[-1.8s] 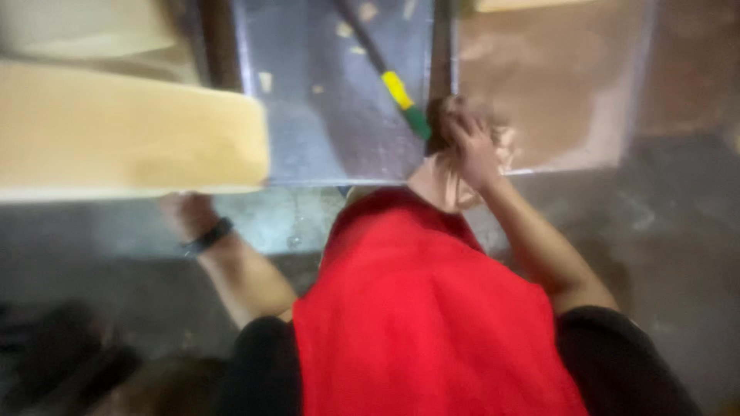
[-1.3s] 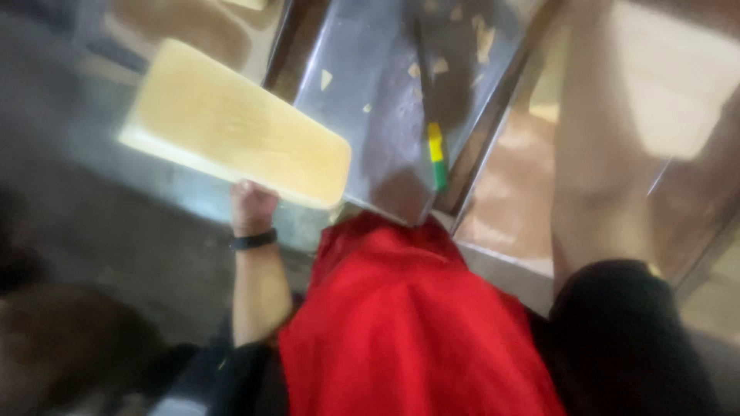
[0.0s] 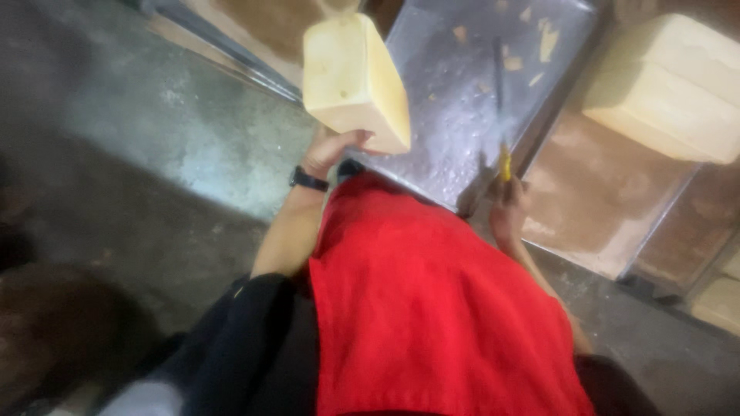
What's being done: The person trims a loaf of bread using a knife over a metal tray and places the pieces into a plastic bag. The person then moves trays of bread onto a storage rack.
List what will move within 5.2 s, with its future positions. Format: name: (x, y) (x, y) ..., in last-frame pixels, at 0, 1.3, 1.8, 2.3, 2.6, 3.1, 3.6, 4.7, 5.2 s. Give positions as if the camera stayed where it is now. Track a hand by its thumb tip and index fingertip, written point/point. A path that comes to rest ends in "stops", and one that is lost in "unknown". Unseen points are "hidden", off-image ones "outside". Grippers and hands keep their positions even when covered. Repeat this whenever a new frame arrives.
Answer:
pale loaf of bread: (356, 83) (406, 88) (407, 88) (383, 80) (379, 83) (372, 82) (381, 84) (337, 65) (341, 69)
long knife with yellow and green handle: (503, 133) (486, 78) (412, 108) (417, 114) (446, 121) (504, 94) (464, 56) (367, 79) (392, 92)
left hand: (364, 136)/(360, 97) (397, 124)/(383, 45) (397, 120)/(380, 46) (369, 110)/(360, 40) (367, 110)/(360, 38) (360, 105)/(355, 38) (369, 106)/(363, 36) (280, 63)/(302, 41) (290, 71)/(307, 43)
right hand: (497, 188)/(499, 183) (503, 128)/(516, 113) (474, 154)/(481, 128) (478, 144)/(485, 121) (503, 150)/(509, 128) (533, 146)/(542, 128) (426, 88)/(436, 91) (398, 118)/(404, 99) (416, 122)/(422, 106)

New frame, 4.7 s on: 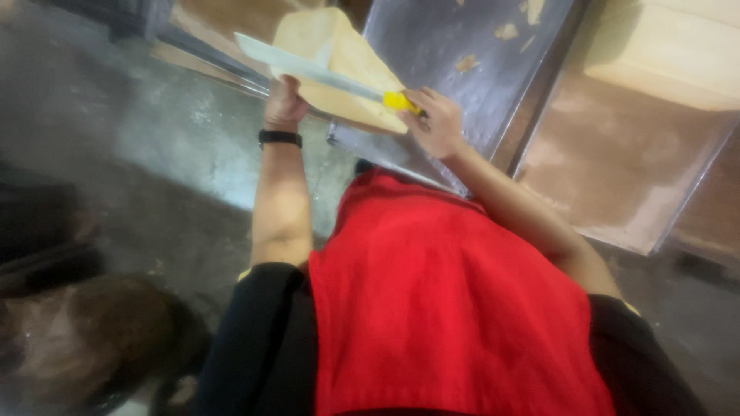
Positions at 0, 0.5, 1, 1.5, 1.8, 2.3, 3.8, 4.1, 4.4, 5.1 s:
pale loaf of bread: (338, 69) (341, 73) (342, 75) (416, 77) (422, 78) (420, 78) (416, 53) (391, 59) (401, 61) (393, 63)
long knife with yellow and green handle: (341, 83) (379, 93) (434, 69) (419, 83) (423, 94) (473, 91) (494, 37) (428, 50) (385, 79) (494, 66)
left hand: (282, 78)/(301, 52) (291, 84)/(305, 53) (300, 82)/(310, 47) (405, 109)/(390, 31) (413, 114)/(396, 31) (413, 107)/(392, 29) (404, 119)/(372, 38) (388, 102)/(369, 13) (392, 104)/(373, 19) (387, 99)/(368, 19)
right hand: (401, 113)/(406, 93) (422, 114)/(427, 96) (461, 110)/(466, 97) (492, 111)/(498, 93) (495, 115)/(502, 96) (527, 114)/(538, 97) (471, 67)/(466, 72) (449, 81)/(452, 64) (452, 111)/(454, 91) (531, 118)/(541, 102)

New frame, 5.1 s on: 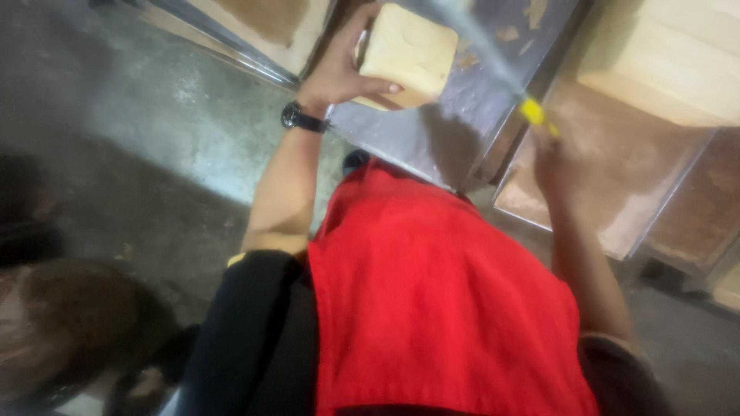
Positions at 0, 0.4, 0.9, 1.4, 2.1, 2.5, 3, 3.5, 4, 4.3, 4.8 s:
pale loaf of bread: (407, 55) (416, 58) (405, 55) (400, 59) (420, 83) (400, 87) (350, 86) (351, 88) (344, 89) (384, 81) (476, 92)
long knife with yellow and green handle: (503, 72) (418, 87) (450, 97) (499, 84) (469, 113) (460, 121) (496, 60) (395, 76) (492, 67) (474, 88) (481, 126)
left hand: (397, 92)/(387, 6) (398, 91)/(391, 9) (387, 89)/(384, 8) (387, 76)/(380, 4) (354, 0)/(397, 5) (347, 58)/(402, 40) (346, 57)/(399, 39) (349, 62)/(403, 42) (337, 68)/(392, 49) (357, 47)/(394, 40) (425, 88)/(416, 28)
right hand: (532, 127)/(544, 113) (482, 128)/(485, 114) (507, 137)/(512, 120) (524, 137)/(533, 125) (452, 133)/(466, 71) (462, 119)/(457, 103) (495, 109)/(499, 103) (466, 125)/(471, 107) (505, 121)/(507, 112) (496, 132)/(504, 131) (512, 74)/(489, 54)

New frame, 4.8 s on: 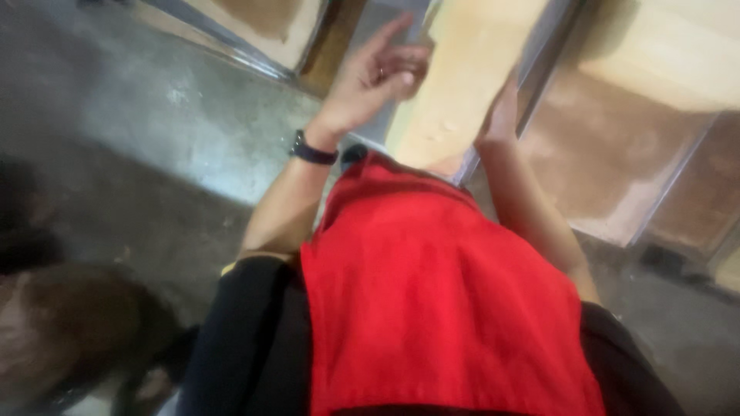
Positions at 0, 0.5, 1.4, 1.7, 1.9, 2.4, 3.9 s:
pale loaf of bread: (462, 83) (459, 87) (660, 107) (663, 92) stops
long knife with yellow and green handle: (476, 118) (485, 159) (499, 76) stops
crumpled brown paper: hidden hidden hidden hidden hidden outside (417, 140)
left hand: (410, 79)/(400, 18) (428, 107)/(418, 50) (406, 95)/(402, 62) (388, 82)/(381, 53) (385, 72)/(376, 48) (345, 88)/(334, 76) (382, 95)/(385, 86)
right hand: (501, 64)/(478, 44) (498, 81)/(477, 63) (673, 112)/(666, 98) (679, 113)/(687, 89) (593, 89)/(602, 67) outside (407, 156)/(401, 125)

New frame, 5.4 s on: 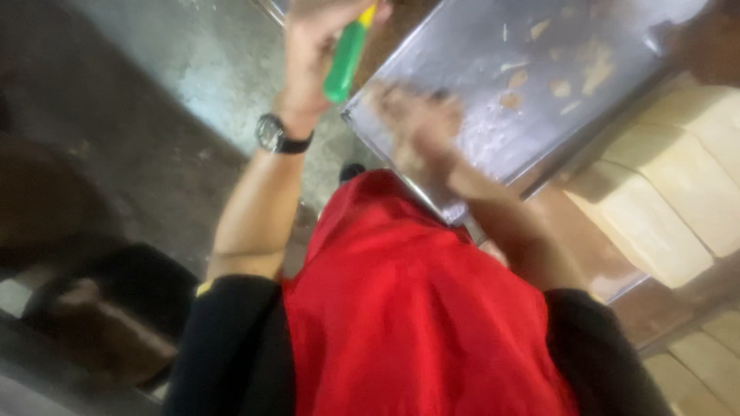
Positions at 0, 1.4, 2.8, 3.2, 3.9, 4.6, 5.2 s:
pale loaf of bread: hidden hidden hidden (371, 39) (449, 119) (446, 116) (427, 103)
long knife with yellow and green handle: hidden (393, 42) (428, 128) (527, 113) (509, 113) (499, 111) (451, 87)
crumpled brown paper: (410, 121) (614, 86) (712, 130) (712, 130) hidden hidden hidden
right hand: (409, 129)/(403, 112) (567, 74)/(594, 38) (417, 167)/(422, 158) (461, 177)/(457, 172) (490, 185)/(509, 162) (517, 218)/(537, 199) (481, 200)/(496, 182)

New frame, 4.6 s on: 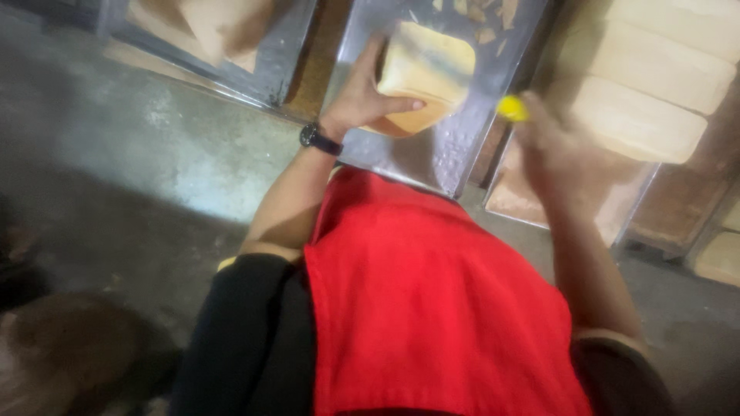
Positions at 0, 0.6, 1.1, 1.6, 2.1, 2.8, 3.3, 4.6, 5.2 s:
pale loaf of bread: (423, 76) (404, 77) (397, 75) (439, 70) (421, 78) (439, 84) (432, 81) (416, 79) (406, 72)
long knife with yellow and green handle: (474, 83) (427, 85) (533, 84) (483, 143) (507, 46) (408, 99) (413, 104) (455, 105) (517, 81)
left hand: (420, 107)/(399, 21) (400, 101)/(379, 26) (396, 95)/(379, 20) (389, 109)/(357, 4) (418, 125)/(391, 49) (426, 123)/(414, 44) (421, 117)/(409, 42) (404, 110)/(393, 36) (395, 84)/(381, 20)
right hand: (526, 128)/(534, 100) (488, 132)/(492, 109) (556, 140)/(566, 123) (497, 115)/(484, 110) (488, 87)/(475, 78) (476, 130)/(481, 104) (486, 132)/(487, 109) (514, 139)/(521, 118) (543, 131)/(553, 123)

